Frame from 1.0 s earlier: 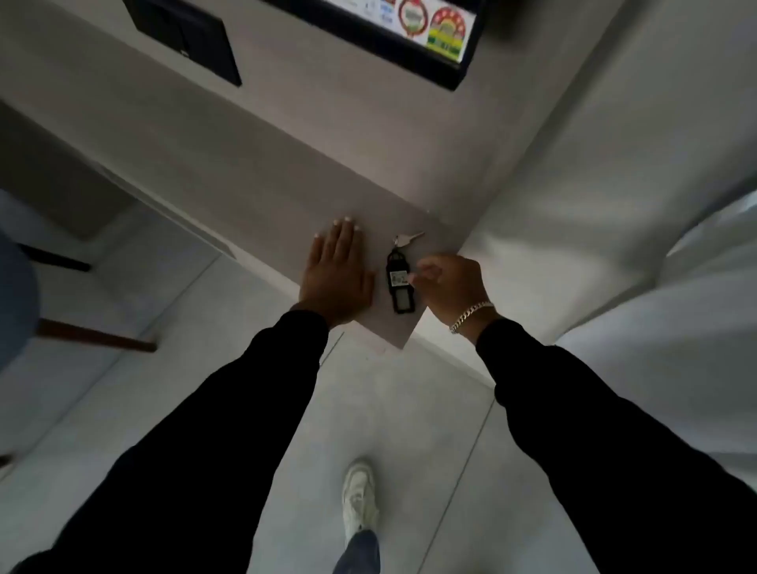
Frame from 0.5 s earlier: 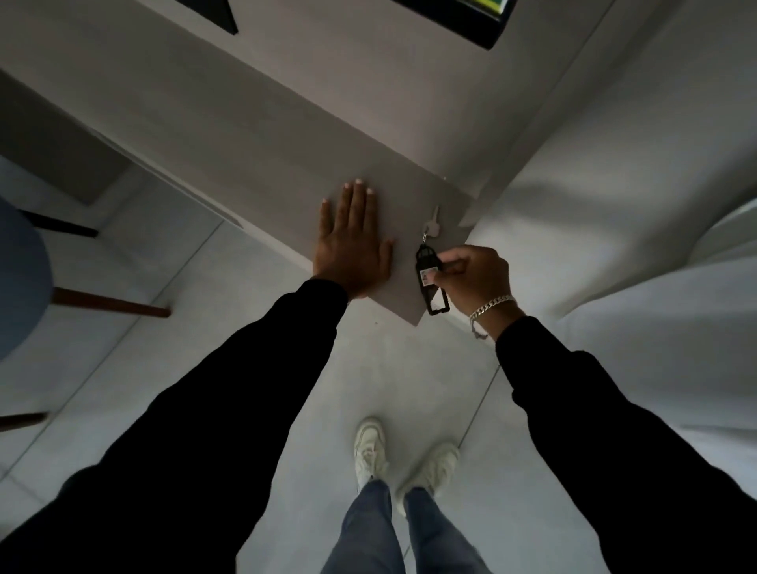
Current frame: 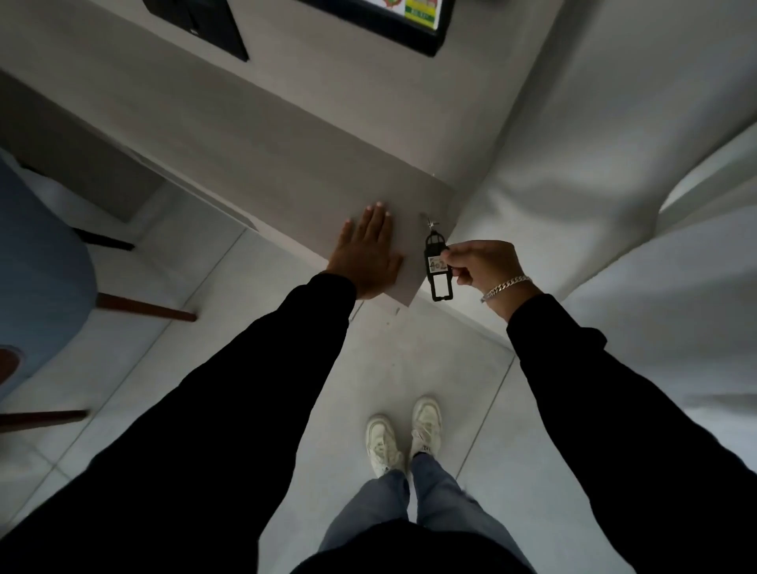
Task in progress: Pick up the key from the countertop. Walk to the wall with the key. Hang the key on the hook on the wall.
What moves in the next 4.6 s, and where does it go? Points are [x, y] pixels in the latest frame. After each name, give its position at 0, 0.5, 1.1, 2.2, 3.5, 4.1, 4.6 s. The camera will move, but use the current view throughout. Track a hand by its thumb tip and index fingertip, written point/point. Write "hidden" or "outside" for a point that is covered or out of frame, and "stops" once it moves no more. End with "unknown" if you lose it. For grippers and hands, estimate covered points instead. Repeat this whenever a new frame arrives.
key with black tag: [438, 263] [519, 272] outside hidden hidden hidden hidden
left hand: [397, 253]/[384, 212] [455, 248]/[449, 187] outside unknown
right hand: [444, 256]/[445, 260] [529, 269]/[533, 264] outside unknown

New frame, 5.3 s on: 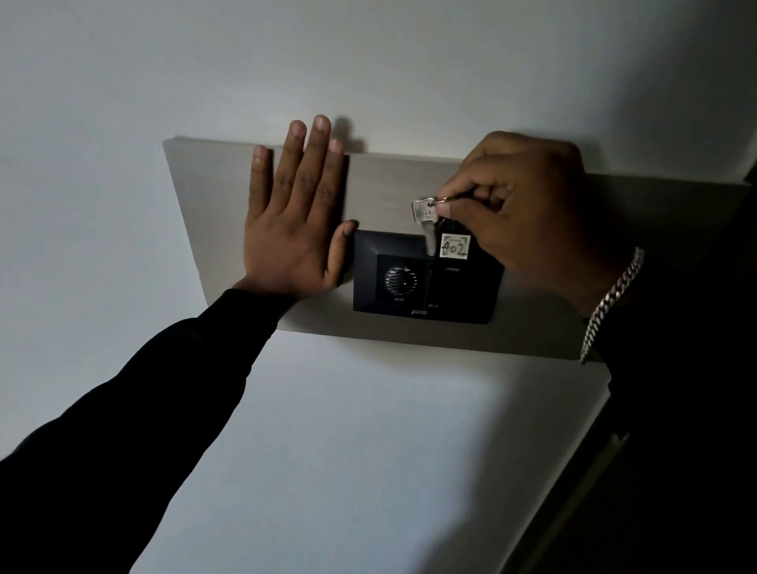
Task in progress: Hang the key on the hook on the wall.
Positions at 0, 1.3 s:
key with black tag: [448, 234] [450, 254]
right hand: [443, 197]/[443, 199] [463, 213]/[457, 196]

